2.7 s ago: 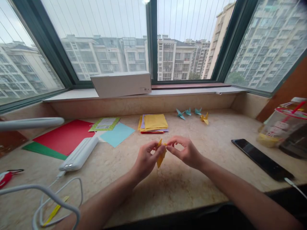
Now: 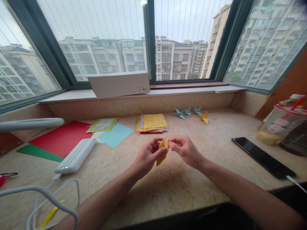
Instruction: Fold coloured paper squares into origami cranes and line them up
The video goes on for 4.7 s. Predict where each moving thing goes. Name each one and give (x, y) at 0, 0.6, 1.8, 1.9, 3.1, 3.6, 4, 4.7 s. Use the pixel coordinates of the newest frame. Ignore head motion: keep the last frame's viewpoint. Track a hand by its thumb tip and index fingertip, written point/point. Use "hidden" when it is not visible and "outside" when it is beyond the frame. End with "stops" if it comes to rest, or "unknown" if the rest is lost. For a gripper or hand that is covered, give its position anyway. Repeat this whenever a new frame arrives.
yellow origami crane: (163, 153) (163, 145) (160, 143) (160, 143) (158, 143) (156, 144) (158, 145) (161, 150)
left hand: (168, 148)/(165, 141) (168, 149)/(166, 142) (164, 146)/(164, 150) (164, 146)/(164, 149) (162, 144)/(163, 145) (162, 142)/(162, 144) (162, 143)/(161, 149) (166, 145)/(165, 152)

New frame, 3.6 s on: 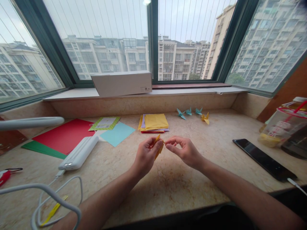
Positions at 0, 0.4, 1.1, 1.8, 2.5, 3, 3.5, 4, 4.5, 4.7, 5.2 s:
yellow origami crane: (158, 143) (160, 144) (163, 149) (163, 156) (164, 156) (163, 157) (165, 146) (164, 145) (165, 145) (165, 146) (162, 144)
left hand: (164, 142)/(164, 144) (165, 142)/(163, 148) (168, 145)/(167, 151) (167, 146)/(169, 153) (169, 147)/(169, 154) (170, 149)/(168, 155) (172, 150)/(169, 154) (168, 148)/(165, 154) (169, 150)/(166, 155) (170, 152)/(167, 156) (166, 146)/(165, 149)
right hand: (167, 146)/(164, 146) (167, 148)/(165, 146) (172, 142)/(170, 144) (169, 146)/(165, 145) (170, 145)/(166, 147) (169, 145)/(166, 146) (169, 143)/(167, 146) (171, 144)/(168, 143) (173, 149)/(169, 149) (173, 150)/(170, 149) (172, 149)/(168, 147)

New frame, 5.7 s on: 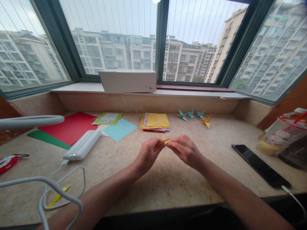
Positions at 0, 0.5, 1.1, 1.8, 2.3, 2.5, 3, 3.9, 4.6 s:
yellow origami crane: (164, 142) (166, 143) (165, 142) (165, 149) (164, 144) (163, 142) (161, 143) stops
left hand: (164, 145)/(164, 148) (169, 147)/(165, 151) (170, 146)/(166, 150) (169, 154)/(164, 160) (170, 149)/(168, 155) (168, 147)/(168, 152) (167, 145)/(164, 153) (167, 145)/(166, 149) (165, 143)/(163, 148)
right hand: (171, 149)/(167, 146) (173, 147)/(171, 147) (173, 147)/(170, 147) (170, 152)/(169, 152) (170, 149)/(169, 150) (171, 150)/(167, 146) stops

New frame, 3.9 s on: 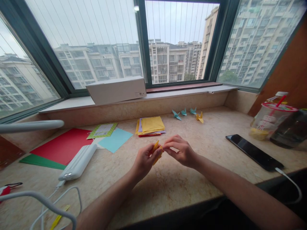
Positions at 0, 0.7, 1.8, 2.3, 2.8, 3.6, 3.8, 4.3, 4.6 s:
yellow origami crane: (156, 147) (154, 147) (156, 155) (163, 141) (164, 144) (167, 143) (167, 144) (160, 138) (157, 136)
left hand: (161, 149)/(162, 152) (159, 146)/(159, 152) (161, 147)/(161, 152) (161, 146)/(157, 141) (161, 147)/(160, 150) (164, 150)/(162, 159) (164, 151)/(162, 159) (157, 144)/(158, 149) (156, 143)/(158, 148)
right hand: (165, 151)/(163, 150) (162, 149)/(162, 149) (163, 145)/(162, 146) (169, 138)/(169, 140) (167, 138)/(161, 139) (171, 135)/(169, 135) (172, 135)/(169, 134) (170, 140)/(168, 130) (167, 144)/(167, 133)

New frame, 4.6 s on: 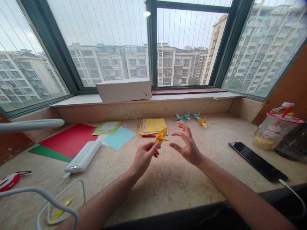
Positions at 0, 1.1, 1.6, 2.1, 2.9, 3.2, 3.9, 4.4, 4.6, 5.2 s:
yellow origami crane: (161, 137) (166, 148) (166, 151) (167, 145) (170, 146) (171, 144) (166, 140) (162, 138) (160, 138) (166, 151)
left hand: (160, 143)/(161, 149) (162, 148)/(162, 150) (163, 149)/(163, 152) (164, 147)/(161, 150) (166, 150)/(164, 157) (166, 149)/(163, 155) (159, 142)/(159, 147) (158, 142)/(156, 145) (155, 140)/(153, 144) (159, 151)/(161, 154)
right hand: (170, 145)/(171, 135) (170, 148)/(167, 147) (165, 152)/(164, 150) (168, 145)/(167, 143) (173, 138)/(171, 134) (174, 137)/(172, 133) (176, 137)/(174, 135) (169, 140)/(165, 137) (169, 141)/(164, 137) (168, 147)/(165, 141)

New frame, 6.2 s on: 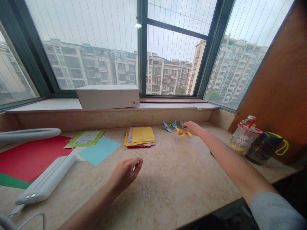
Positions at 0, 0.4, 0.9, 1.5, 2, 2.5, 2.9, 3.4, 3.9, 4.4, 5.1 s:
yellow paper square: (142, 134) (142, 134) (142, 134) (142, 134) (144, 137) (146, 141) (146, 152) (145, 149) (145, 154) stops
left hand: (141, 162)/(141, 168) (141, 163)/(140, 168) (142, 163)/(141, 169) (143, 165)/(140, 172) (141, 164)/(139, 171) (132, 146)/(136, 154) (138, 149)/(137, 154) (125, 147)/(134, 145) (132, 151)/(129, 140) (125, 148)/(131, 142) (135, 153)/(133, 148)

